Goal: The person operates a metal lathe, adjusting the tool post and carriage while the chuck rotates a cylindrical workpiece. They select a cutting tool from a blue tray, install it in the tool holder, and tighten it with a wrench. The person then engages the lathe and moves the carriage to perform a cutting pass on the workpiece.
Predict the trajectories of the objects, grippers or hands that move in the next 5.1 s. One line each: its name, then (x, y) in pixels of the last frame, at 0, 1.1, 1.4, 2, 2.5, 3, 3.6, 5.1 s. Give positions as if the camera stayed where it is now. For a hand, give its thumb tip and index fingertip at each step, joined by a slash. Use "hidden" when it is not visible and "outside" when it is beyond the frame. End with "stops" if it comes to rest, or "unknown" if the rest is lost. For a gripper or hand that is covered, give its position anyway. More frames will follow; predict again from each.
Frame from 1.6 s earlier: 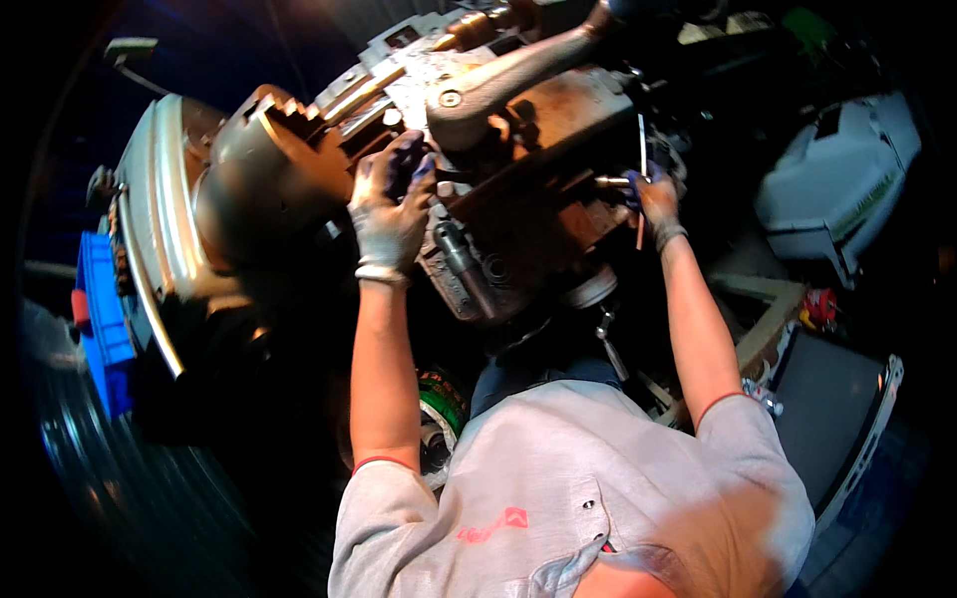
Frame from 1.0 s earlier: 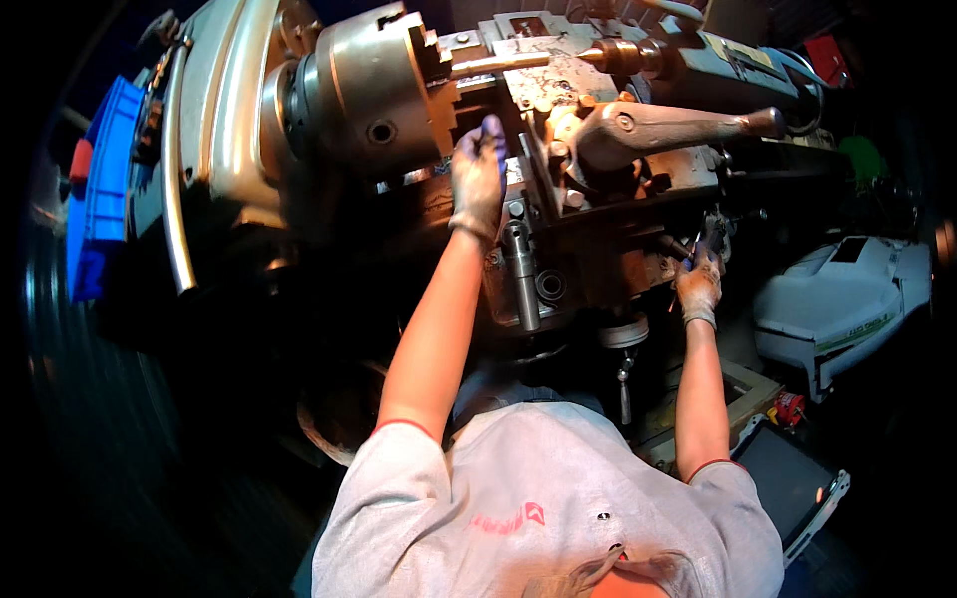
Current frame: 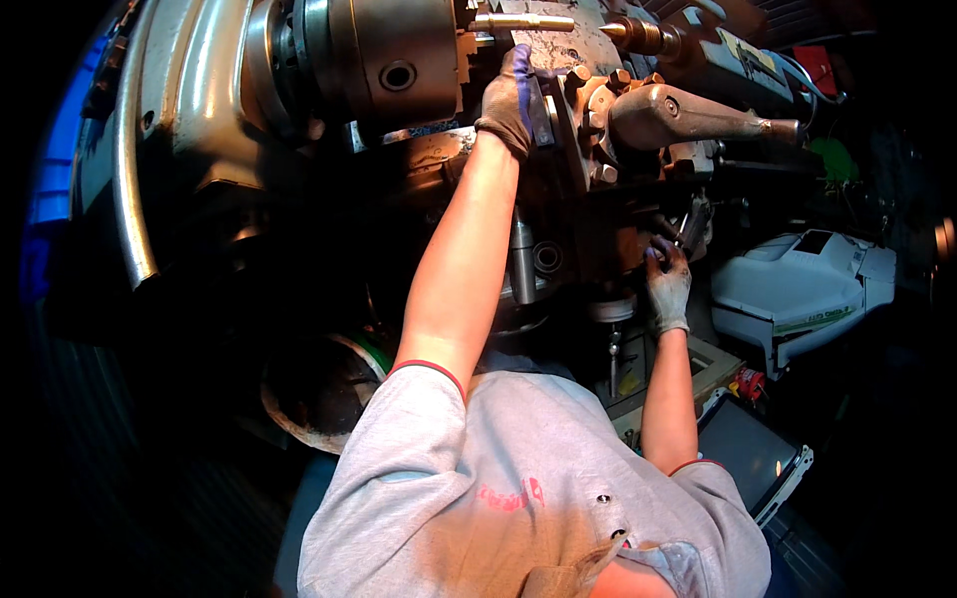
dark steel lathe tool: (537, 102) (531, 180) (624, 252) (635, 263) (636, 270) (641, 279) (674, 307) (731, 226)
left hand: (521, 43)/(542, 57) (480, 119)/(528, 110) (547, 118)/(526, 131) (549, 115)/(539, 114) (551, 121)/(536, 117) (558, 151)/(538, 81) (554, 151)/(535, 79) (643, 320)/(636, 289)
right hand: (649, 251)/(656, 241) (556, 228)/(546, 217) (632, 285)/(612, 266) (645, 295)/(619, 283) (645, 306)/(621, 293) (651, 315)/(626, 305) (690, 328)/(656, 320) (719, 232)/(720, 230)

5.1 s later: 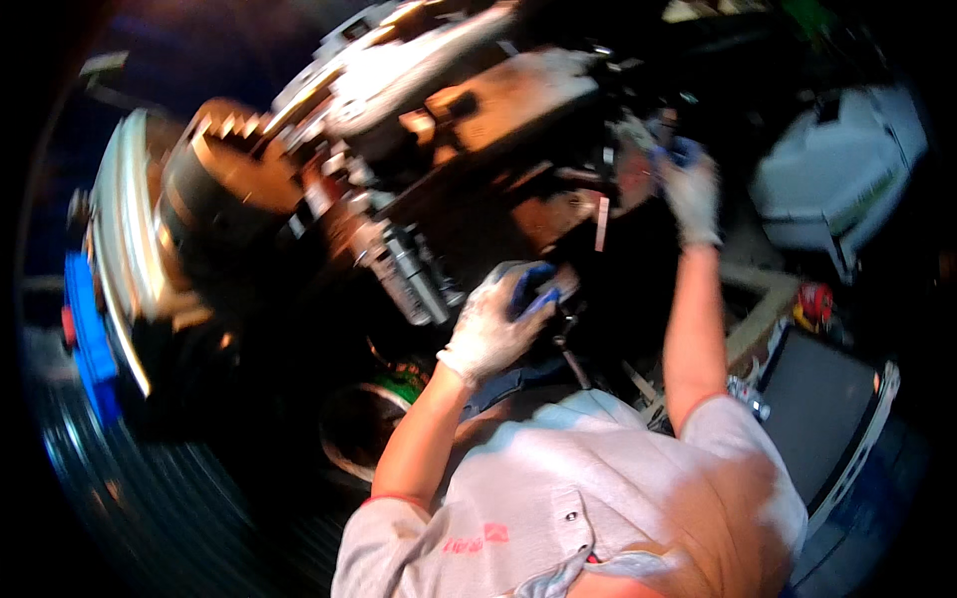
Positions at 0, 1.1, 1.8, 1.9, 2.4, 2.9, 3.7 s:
dark steel lathe tool: (667, 138) (358, 150) (379, 143) (373, 146) (376, 144) (378, 134) (375, 124)
left hand: (551, 305)/(539, 272) (373, 173)/(364, 150) (395, 171)/(375, 144) (397, 171)/(378, 147) (411, 175)/(385, 145) (431, 181)/(407, 133) (416, 188)/(399, 145)
right hand: (651, 153)/(660, 149) (320, 124)/(333, 115) (368, 103)/(374, 100) (360, 113)/(368, 107) (352, 112)/(363, 98) (328, 117)/(354, 90) (366, 97)/(370, 85)

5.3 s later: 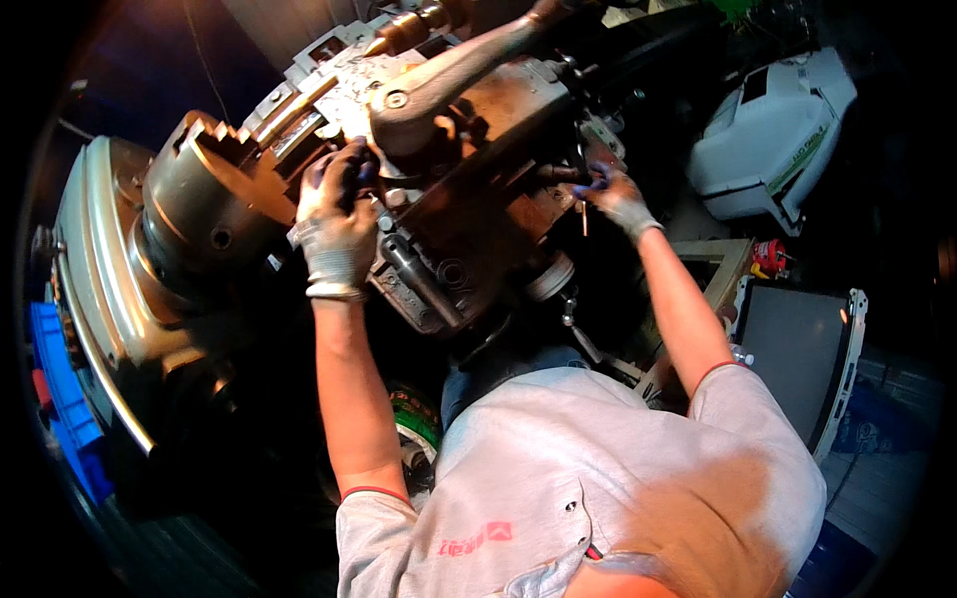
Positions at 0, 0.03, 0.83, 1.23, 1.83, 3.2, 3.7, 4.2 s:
T-handle socket wrench: (579, 176) (577, 176) (619, 187) (639, 128) (353, 122) (320, 118) (316, 119) (298, 87)
left hand: (359, 186)/(357, 147) (357, 187)/(359, 145) (364, 163)/(352, 152) (326, 177)/(289, 146) (350, 205)/(321, 179) (291, 190)/(282, 196) (271, 184)/(263, 187) (289, 154)/(275, 115)
right hand: (576, 193)/(592, 170) (573, 191)/(592, 165) (632, 184)/(623, 179) (664, 150)/(643, 99) (358, 120)/(332, 128) (359, 104)/(345, 100) (350, 107)/(360, 88) (331, 83)/(333, 59)

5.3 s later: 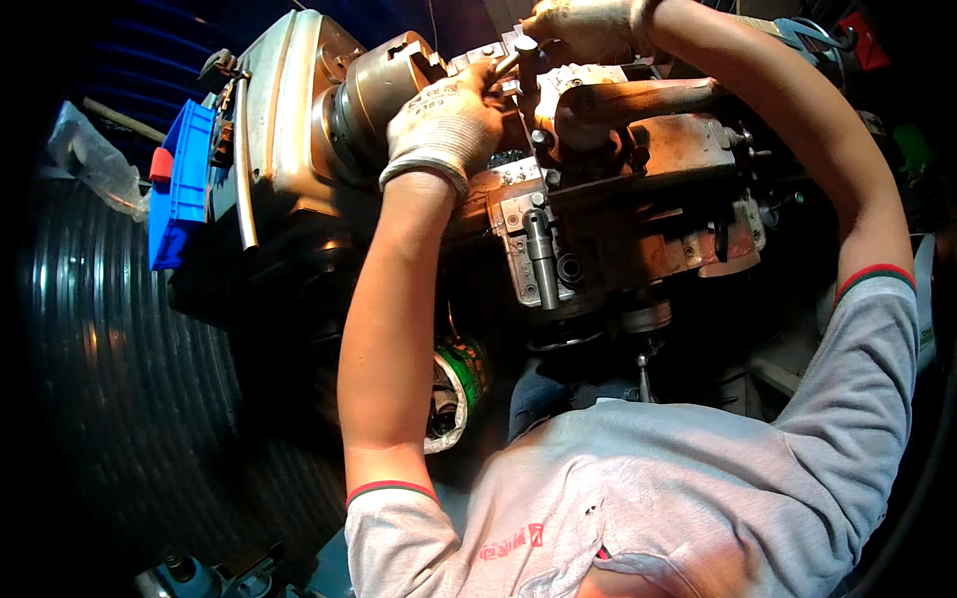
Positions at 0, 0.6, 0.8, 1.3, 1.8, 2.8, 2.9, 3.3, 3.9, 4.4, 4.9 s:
T-handle socket wrench: (525, 48) (507, 63) (487, 77) (483, 78) (460, 111) (719, 208) (736, 218) (787, 254) (736, 233) (757, 224) (757, 224)
left hand: (488, 96)/(480, 75) (549, 111)/(518, 99) (534, 131)/(491, 109) (533, 107)/(493, 98) (456, 126)/(449, 134) (424, 77)/(413, 31) (524, 124)/(548, 69) (725, 270)/(701, 228) (734, 267)/(719, 240) (737, 96)/(722, 73) outside/(570, 1)
right hand: (552, 64)/(561, 45) (516, 59)/(505, 52) (515, 75)/(488, 59) (494, 70)/(475, 58) (475, 102)/(460, 82) (514, 11)/outside (646, 100)/(624, 59) (783, 239)/(781, 254) (736, 248)/(745, 216) (845, 114)/(843, 104) (823, 107)/(817, 90)

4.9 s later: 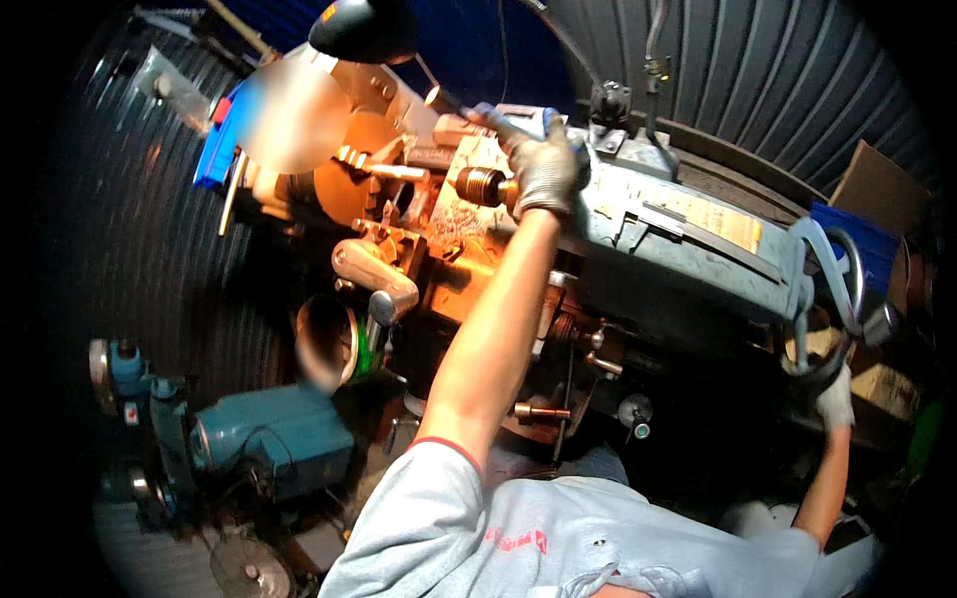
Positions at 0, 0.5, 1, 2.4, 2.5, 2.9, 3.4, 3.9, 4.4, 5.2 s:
tailstock locking lever: (486, 118) (507, 102) (542, 84) (565, 77) (561, 79) (564, 82) (566, 83) (569, 82) stops
tailstock handwheel: (827, 303) (832, 308) (851, 305) (835, 310) (832, 301) (830, 305) (829, 309) (831, 307) (836, 308) (840, 298)
left hand: (553, 118)/(475, 117) (561, 114)/(491, 110) (587, 109)/(529, 92) (599, 117)/(545, 95) (596, 119)/(543, 98) (597, 119)/(545, 97) (597, 120)/(543, 97) (599, 121)/(548, 96) (604, 117)/(554, 94) (607, 113)/(553, 91)
right hand: (816, 358)/(828, 333) (843, 357)/(843, 342) (867, 298)/(867, 283) (815, 330)/(821, 308) (830, 363)/(834, 339) (817, 349)/(823, 324) (853, 333)/(856, 309) (861, 325)/(865, 299) (821, 347)/(836, 324) (837, 346)/(829, 355)

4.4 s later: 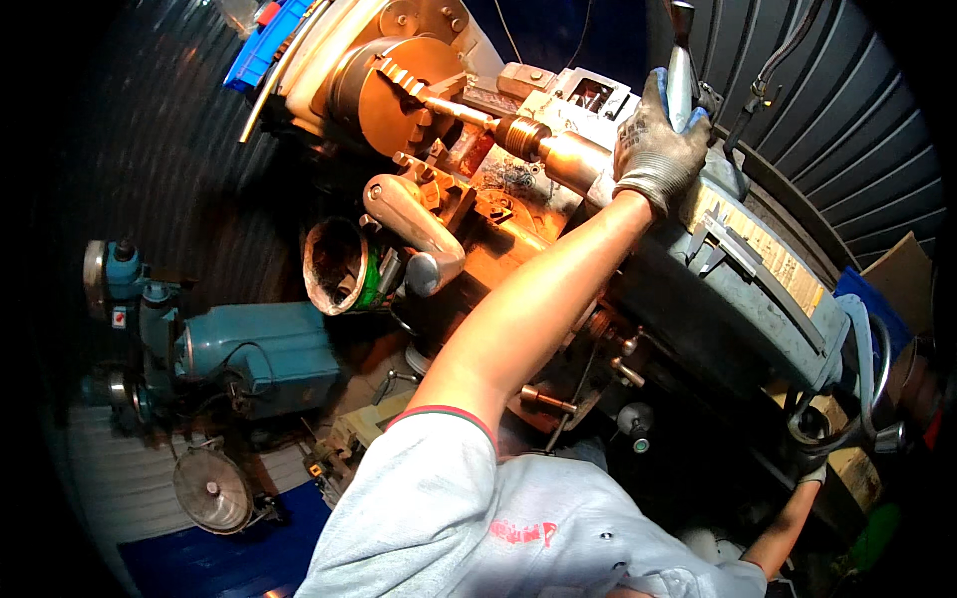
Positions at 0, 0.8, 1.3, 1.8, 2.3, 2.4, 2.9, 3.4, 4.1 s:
tailstock locking lever: (680, 73) (682, 73) (673, 71) (676, 63) (730, 152) (736, 159) (715, 185) stops
tailstock handwheel: (845, 384) (853, 378) (849, 382) (850, 389) (846, 376) (849, 380) (854, 375) (865, 399) (764, 381)
dark carriage handwheel: hidden hidden hidden hidden hidden hidden hidden (417, 317) (444, 326)
left hand: (703, 123)/(653, 79) (707, 120)/(653, 76) (701, 114)/(649, 73) (708, 93)/(655, 55) (854, 191)/(819, 145) (850, 221)/(823, 172) (804, 338)/(814, 241) (389, 322)/(388, 318) (460, 366)/(472, 360)
right hand: (819, 414)/(838, 397) (833, 419)/(824, 425) (829, 431)/(808, 421) (841, 426)/(840, 410) (851, 377)/(858, 378) (851, 379)/(854, 374) (865, 376)/(873, 366) (869, 426)/(873, 423) (466, 410)/(468, 416)

